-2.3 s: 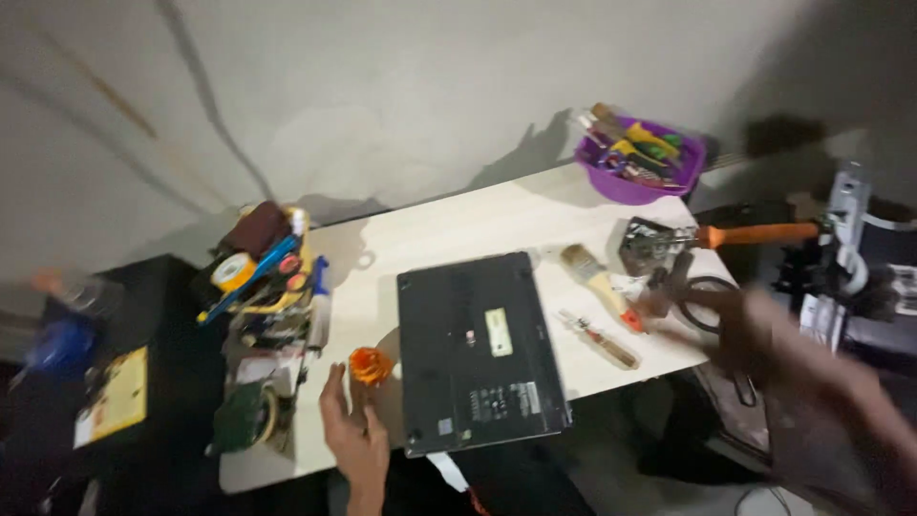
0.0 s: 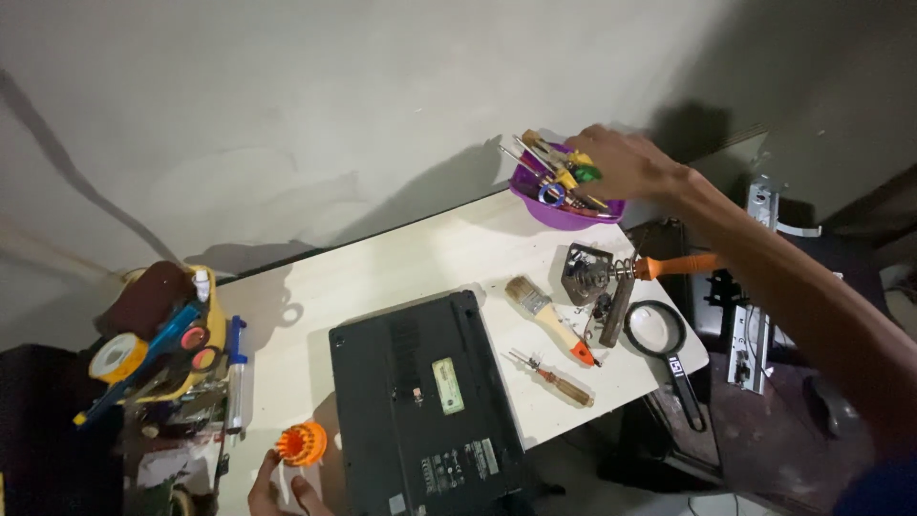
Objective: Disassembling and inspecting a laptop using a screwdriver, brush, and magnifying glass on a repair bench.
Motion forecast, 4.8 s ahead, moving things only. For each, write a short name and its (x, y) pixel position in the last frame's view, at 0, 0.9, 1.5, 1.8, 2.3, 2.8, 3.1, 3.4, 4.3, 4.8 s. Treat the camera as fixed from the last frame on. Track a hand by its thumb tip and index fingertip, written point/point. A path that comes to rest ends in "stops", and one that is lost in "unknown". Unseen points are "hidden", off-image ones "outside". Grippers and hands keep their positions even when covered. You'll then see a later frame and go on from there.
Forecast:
red and black screwdriver handle: hidden hidden hidden hidden (483, 398) (431, 461) (432, 460) (431, 464) (431, 465) (419, 476)
small metal screwdriver bit: hidden hidden hidden hidden hidden hidden (417, 494) (414, 495) (391, 488) (365, 486)
left hand: (297, 474)/(269, 459) (319, 451)/(264, 439) (314, 452)/(265, 439) (309, 458)/(260, 446) (345, 502)/(345, 489) (407, 485)/(408, 483) (412, 486)/(416, 485) (403, 491)/(417, 488) (386, 502)/(384, 488) (360, 482)/(360, 482)
right hand: (575, 185)/(565, 150) (641, 238)/(640, 208) (591, 312)/(594, 288) (571, 344)/(576, 326) (506, 419)/(507, 392) (422, 476)/(418, 460) (422, 476)/(420, 456) (424, 481)/(424, 458) (411, 489)/(411, 463) (407, 487)/(385, 470)

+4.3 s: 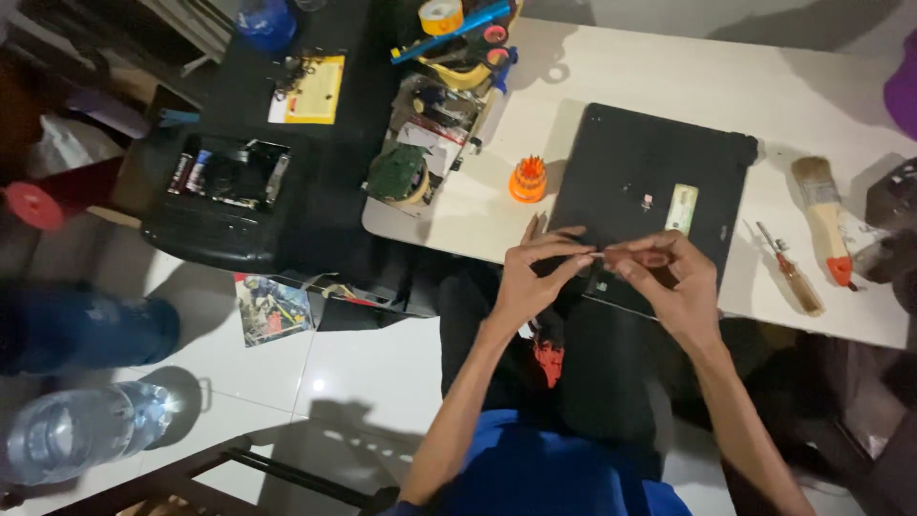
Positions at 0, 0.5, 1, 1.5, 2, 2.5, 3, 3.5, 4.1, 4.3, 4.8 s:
orange screwdriver bit holder: (529, 181) (529, 181) (529, 181) (529, 181) (529, 181) (529, 181) (529, 179) (586, 201) (610, 206) stops
red and black screwdriver handle: (640, 258) (624, 260) (649, 248) (650, 252) (649, 251) (649, 251) (647, 246) (661, 243) stops
small metal screwdriver bit: (596, 254) (573, 240) (517, 155) (525, 157) (531, 161) hidden hidden hidden hidden hidden hidden
left hand: (589, 260)/(595, 248) (572, 235)/(571, 234) (518, 145)/(518, 143) (531, 153)/(530, 149) (530, 159)/(530, 151) (530, 156)/(534, 149) (553, 196)/(523, 158) (608, 218)/(591, 199) (629, 224)/(615, 202) (631, 225)/(617, 201) (633, 234)/(614, 204)
right hand: (610, 266)/(622, 247) (607, 263)/(597, 239) (636, 244)/(627, 227) (633, 247)/(629, 228) (632, 245)/(628, 229) (630, 247)/(628, 229) (631, 245)/(629, 227) (653, 238)/(646, 235) (639, 237)/(633, 237) stops

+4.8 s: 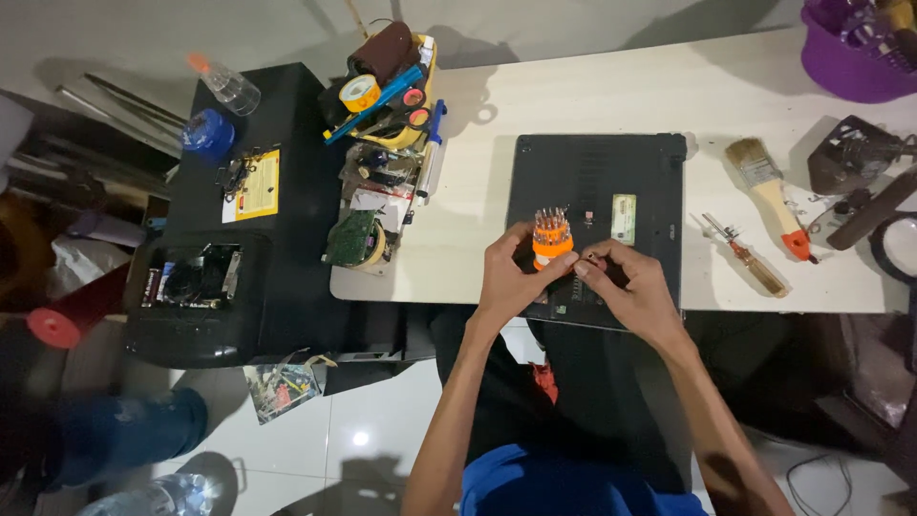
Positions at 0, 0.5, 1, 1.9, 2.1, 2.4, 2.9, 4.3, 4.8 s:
orange screwdriver bit holder: (552, 239) (555, 247) (552, 248) (546, 245) (542, 244) (480, 229) (472, 225) stops
red and black screwdriver handle: (600, 264) (615, 265) (607, 271) (589, 256) (604, 242) (622, 252) (608, 273) (592, 305) (597, 305)
small metal screwdriver bit: hidden hidden hidden hidden (572, 234) (593, 232) (560, 273) (553, 303) (557, 307)
left hand: (574, 258)/(551, 232) (580, 265)/(556, 231) (577, 265)/(549, 234) (570, 260)/(542, 230) (557, 260)/(535, 224) (502, 238)/(474, 217) (494, 232)/(459, 209) (495, 240)/(454, 210) (494, 240)/(460, 211)
right hand: (582, 262)/(577, 263) (584, 253)/(579, 243) (570, 255)/(573, 242) (571, 247)/(576, 238) (584, 234)/(582, 234) (610, 226)/(605, 232) (574, 275)/(569, 269) (560, 311)/(557, 305) (562, 309)/(558, 299)

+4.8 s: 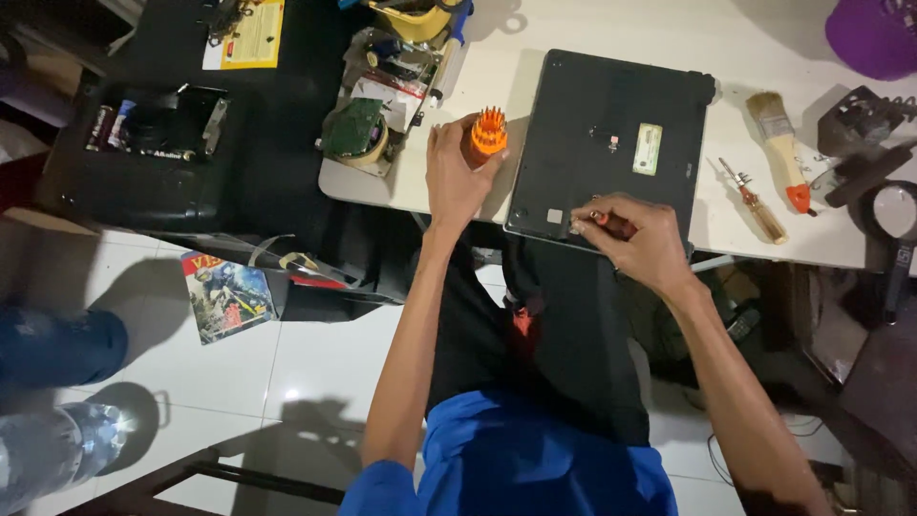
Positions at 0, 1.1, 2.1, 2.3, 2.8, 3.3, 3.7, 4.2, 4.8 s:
red and black screwdriver handle: (615, 224) (571, 152) (543, 140) (544, 140) (554, 144) (553, 147) (550, 147) (547, 149) (542, 152)
small metal screwdriver bit: (572, 224) (526, 160) hidden hidden hidden hidden hidden hidden hidden
right hand: (576, 227)/(576, 214) (537, 156)/(544, 151) (514, 132)/(510, 124) (509, 128)/(508, 119) (524, 134)/(525, 114) (521, 142)/(520, 130) (522, 140)/(519, 128) (517, 141)/(517, 129) (508, 149)/(515, 133)

